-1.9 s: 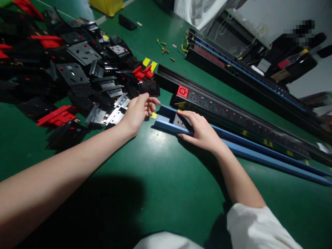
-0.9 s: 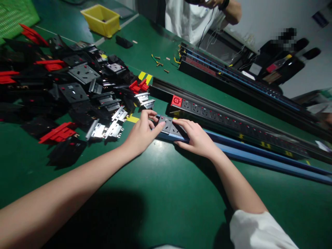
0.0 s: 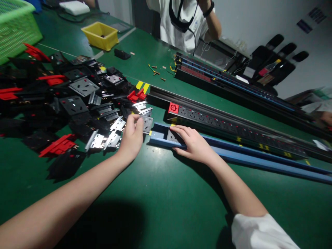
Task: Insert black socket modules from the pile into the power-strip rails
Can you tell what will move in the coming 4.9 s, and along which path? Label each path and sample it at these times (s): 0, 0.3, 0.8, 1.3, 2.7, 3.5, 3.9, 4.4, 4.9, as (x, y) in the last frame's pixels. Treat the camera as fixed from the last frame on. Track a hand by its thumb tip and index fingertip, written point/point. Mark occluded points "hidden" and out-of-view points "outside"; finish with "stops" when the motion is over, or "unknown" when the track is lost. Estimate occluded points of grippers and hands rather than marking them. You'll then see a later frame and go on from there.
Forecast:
black socket module: (146, 124) (146, 129) (148, 129) (148, 129) (158, 131) (168, 133) (170, 136) (169, 136) hidden
left hand: (142, 118)/(143, 119) (144, 117)/(146, 120) (146, 120)/(148, 119) (146, 121)/(146, 119) (162, 131)/(157, 118) (163, 133)/(157, 132) (163, 134)/(169, 130) (160, 133)/(168, 131) (155, 125)/(157, 124)
right hand: (176, 149)/(170, 128) (176, 149)/(170, 128) (176, 149)/(169, 128) (176, 149)/(169, 128) (176, 148)/(170, 128) (176, 149)/(171, 128) (176, 148)/(171, 127) (175, 148)/(171, 127) (175, 147)/(162, 136)

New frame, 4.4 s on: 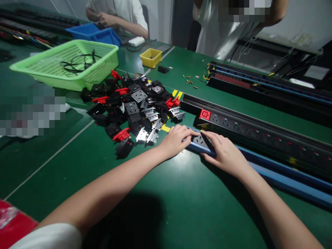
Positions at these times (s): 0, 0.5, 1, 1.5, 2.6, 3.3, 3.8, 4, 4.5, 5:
black socket module: (153, 137) (153, 137) (153, 137) (153, 137) (153, 137) (153, 137) (153, 137) (159, 141) (163, 144) (170, 144)
left hand: (191, 137)/(198, 136) (187, 129)/(188, 128) (187, 130)/(189, 130) (186, 131)/(189, 131) (140, 103)/(132, 93) (150, 108)/(135, 96) (154, 142)/(155, 132) (153, 148)/(156, 137) (155, 145)/(165, 140) (167, 149)/(174, 140)
right hand: (204, 153)/(201, 132) (204, 152)/(192, 140) (204, 152)/(202, 144) (202, 154)/(200, 142) (203, 154)/(201, 144) stops

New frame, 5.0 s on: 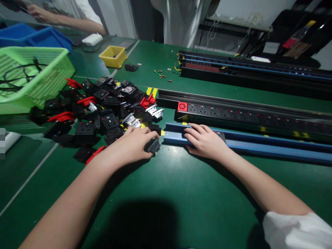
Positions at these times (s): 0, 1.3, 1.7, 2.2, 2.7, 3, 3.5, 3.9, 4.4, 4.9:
black socket module: (153, 145) (143, 139) (170, 130) (156, 126) (162, 127) (164, 126) (160, 128) stops
left hand: (151, 151)/(157, 139) (147, 142)/(137, 135) (170, 136)/(163, 123) (165, 129)/(154, 118) (163, 125)/(158, 115) (165, 124)/(164, 118) (158, 123)/(160, 122) (160, 122)/(162, 121) (158, 121)/(162, 119) (159, 123)/(162, 123)

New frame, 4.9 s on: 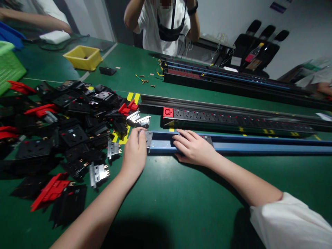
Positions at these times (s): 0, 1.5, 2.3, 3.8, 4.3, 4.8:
black socket module: (207, 140) (207, 140) (207, 140) (207, 140) (208, 141) (216, 142)
black socket module: (146, 139) (148, 139) (156, 139) (171, 141) (174, 140) hidden
left hand: (143, 132)/(147, 131) (149, 134)/(149, 128) (159, 138)/(154, 127) (154, 135)/(148, 134) stops
right hand: (177, 153)/(174, 145) (178, 153)/(174, 145) (178, 153)/(174, 146) (177, 152)/(165, 137) (176, 152)/(166, 143) (177, 153)/(175, 145)

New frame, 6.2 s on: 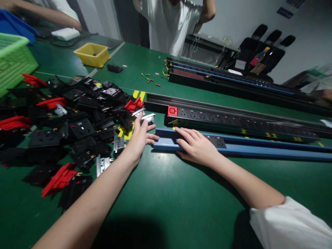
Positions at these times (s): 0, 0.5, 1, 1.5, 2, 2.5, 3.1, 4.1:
black socket module: (148, 119) (149, 122) (148, 121) (151, 126) (147, 130) (148, 134) stops
left hand: (147, 118)/(143, 114) (144, 119)/(146, 119) (146, 122)/(143, 125) (154, 127)/(146, 121) (145, 125)/(145, 119) (147, 127)/(148, 126) (152, 129)/(154, 124) (148, 129)/(148, 126)

